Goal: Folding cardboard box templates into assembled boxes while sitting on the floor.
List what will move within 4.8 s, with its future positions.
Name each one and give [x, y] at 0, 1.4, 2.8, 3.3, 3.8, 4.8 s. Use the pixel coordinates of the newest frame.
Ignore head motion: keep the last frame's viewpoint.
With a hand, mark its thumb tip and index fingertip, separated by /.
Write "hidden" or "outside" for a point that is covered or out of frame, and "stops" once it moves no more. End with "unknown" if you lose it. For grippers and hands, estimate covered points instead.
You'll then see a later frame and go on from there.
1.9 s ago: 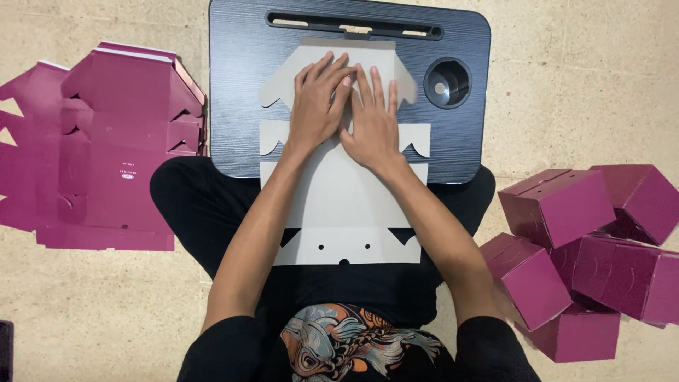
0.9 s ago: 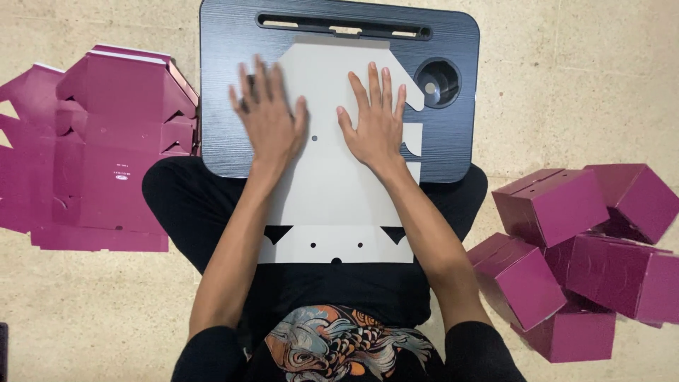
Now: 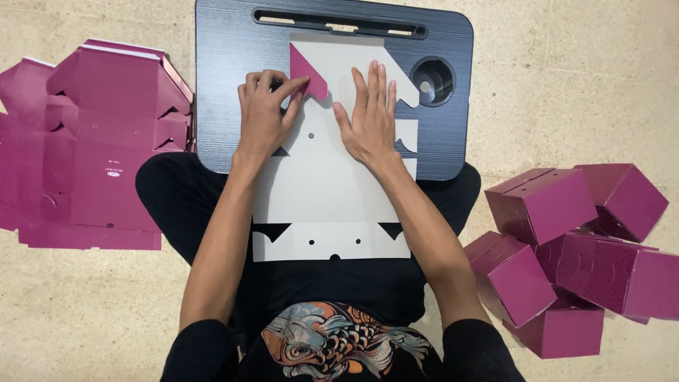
left hand: [298, 95]/[307, 78] [299, 62]/outside [300, 110]/[263, 6] [302, 65]/outside [301, 42]/outside [304, 112]/[254, 14]
right hand: [339, 104]/[357, 67] [322, 100]/[356, 53] [324, 96]/[350, 58] [323, 97]/[347, 62] [327, 95]/[349, 61] [325, 96]/[362, 54]

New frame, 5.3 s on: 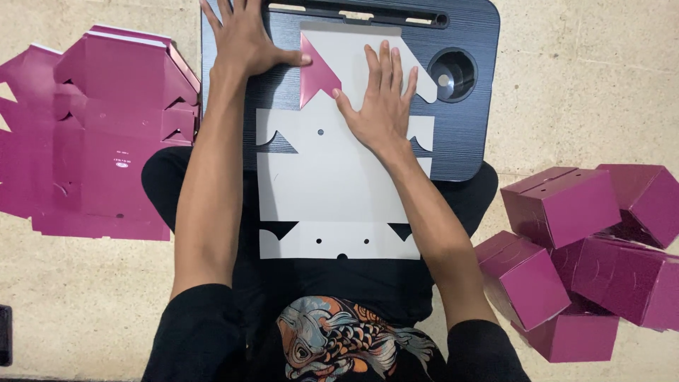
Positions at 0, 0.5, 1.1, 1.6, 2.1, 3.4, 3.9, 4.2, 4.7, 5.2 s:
magenta and white cardboard box template: [345, 145] [345, 146] [346, 145] [346, 146] [345, 146] [344, 147] [344, 139] [350, 123] [352, 133] [363, 144]
left hand: [312, 66]/outside [310, 32]/outside [314, 113]/[269, 7] [309, 73]/outside [314, 40]/outside [293, 100]/[287, 84] [271, 61]/[275, 61] [263, 57]/[264, 59] [247, 98]/[277, 103] [345, 174]/[366, 151]
right hand: [334, 92]/[370, 48] [335, 91]/[368, 48] [336, 90]/[370, 48] [334, 92]/[368, 49] [338, 89]/[372, 49] [385, 87]/[411, 53] [426, 79]/[448, 49] [446, 69]/[463, 40] [446, 102]/[428, 111] [443, 118]/[427, 123]

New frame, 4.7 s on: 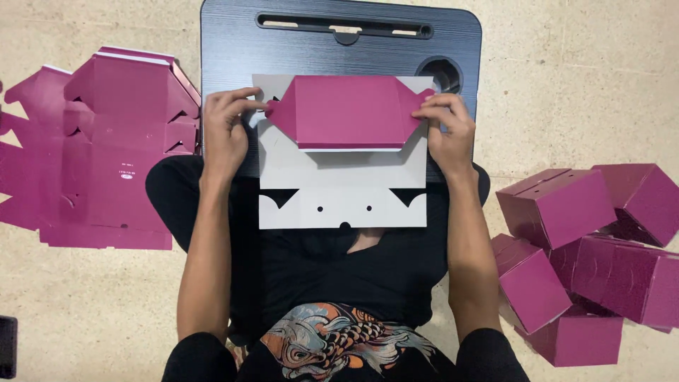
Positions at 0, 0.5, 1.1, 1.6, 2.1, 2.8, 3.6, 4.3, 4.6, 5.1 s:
magenta and white cardboard box template: [344, 138] [356, 149] [348, 138] [346, 131] [341, 127] stops
left hand: [243, 108]/[271, 112] [339, 179]/[357, 155] [328, 155]/[349, 142] [339, 155]/[353, 118] [370, 154]/[376, 118] [369, 153]/[375, 117] [366, 162]/[377, 123] stops
right hand: [433, 107]/[415, 115] [432, 121]/[416, 127] [410, 110]/[404, 103] [396, 88]/[386, 67] [394, 72]/[398, 55] [389, 64]/[408, 8] [322, 65]/outside [311, 63]/[332, 1] [366, 69]/[384, 4] [360, 69]/[384, 1]

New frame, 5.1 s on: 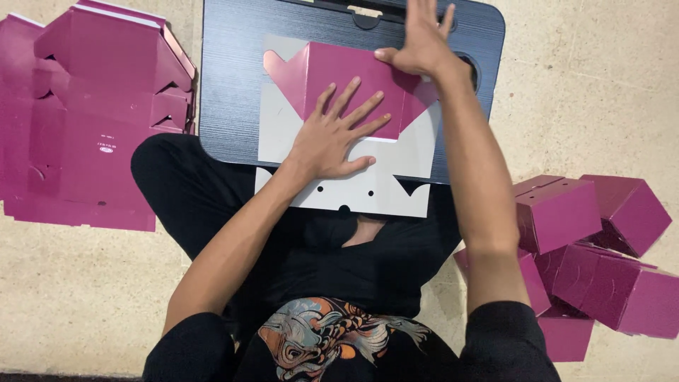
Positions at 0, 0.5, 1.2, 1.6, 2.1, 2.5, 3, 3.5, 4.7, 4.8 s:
left hand: [378, 160]/[392, 114] [377, 157]/[385, 117] [378, 153]/[390, 107] [378, 155]/[391, 110] [377, 154]/[385, 113] [378, 154]/[391, 109] [378, 154]/[391, 110] [376, 152]/[378, 118] [376, 159]/[385, 116] [375, 159]/[378, 123]
right hand: [376, 56]/outside [311, 42]/outside [408, 56]/[420, 4] [369, 52]/outside [312, 41]/outside [371, 53]/outside [386, 55]/outside [310, 42]/outside [316, 49]/outside [308, 45]/outside

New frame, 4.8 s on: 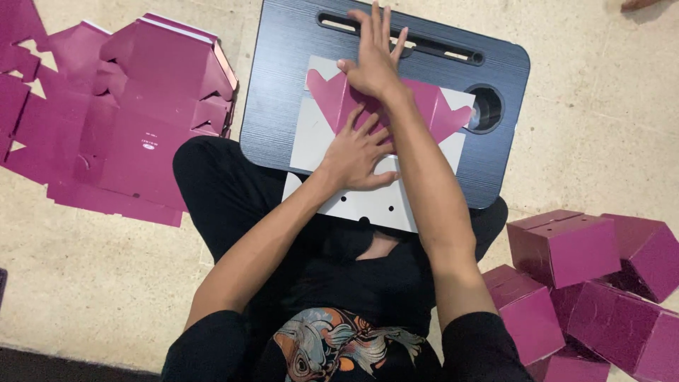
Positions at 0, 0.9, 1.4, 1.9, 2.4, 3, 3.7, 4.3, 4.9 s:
magenta and white cardboard box template: [378, 136] [376, 136] [379, 138] [382, 138] [381, 135] [384, 120] [388, 112] [385, 118] [383, 126]
left hand: [400, 175]/[404, 142] [401, 181]/[420, 136] [403, 177]/[415, 138] [402, 172]/[418, 136] [379, 164]/[418, 91] [411, 63]/[415, 35] [410, 114]/[430, 79] [413, 161]/[429, 123] [407, 169]/[426, 132]
right hand: [346, 67]/[352, 16] [410, 81]/[423, 22] [365, 71]/[377, 15] [448, 141]/[473, 114] [424, 158]/[469, 124] [421, 147]/[487, 113] [424, 148]/[477, 113] [427, 155]/[464, 124] [418, 154]/[445, 130]

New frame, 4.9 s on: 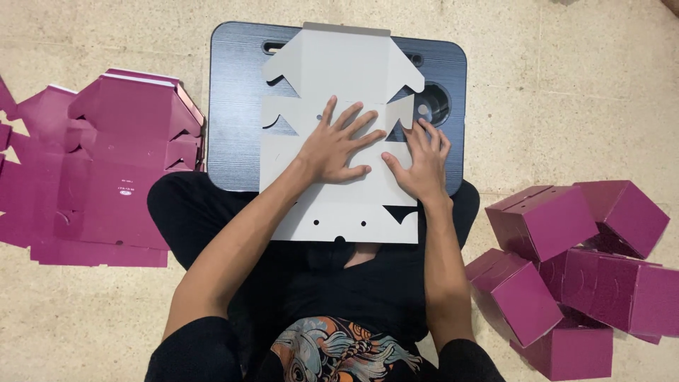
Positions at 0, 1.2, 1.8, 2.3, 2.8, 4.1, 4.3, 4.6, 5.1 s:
left hand: [371, 170]/[383, 134] [362, 123]/[372, 103] [363, 120]/[371, 99] [366, 118]/[371, 98] [364, 119]/[372, 98] [364, 120]/[368, 96] [365, 122]/[371, 100] stops
right hand: [379, 154]/[400, 129] [378, 105]/[424, 70] [385, 119]/[420, 78] [383, 120]/[421, 77] [383, 109]/[424, 71] [385, 117]/[424, 76] [388, 103]/[429, 63] [384, 135]/[415, 85] [385, 106]/[424, 62]

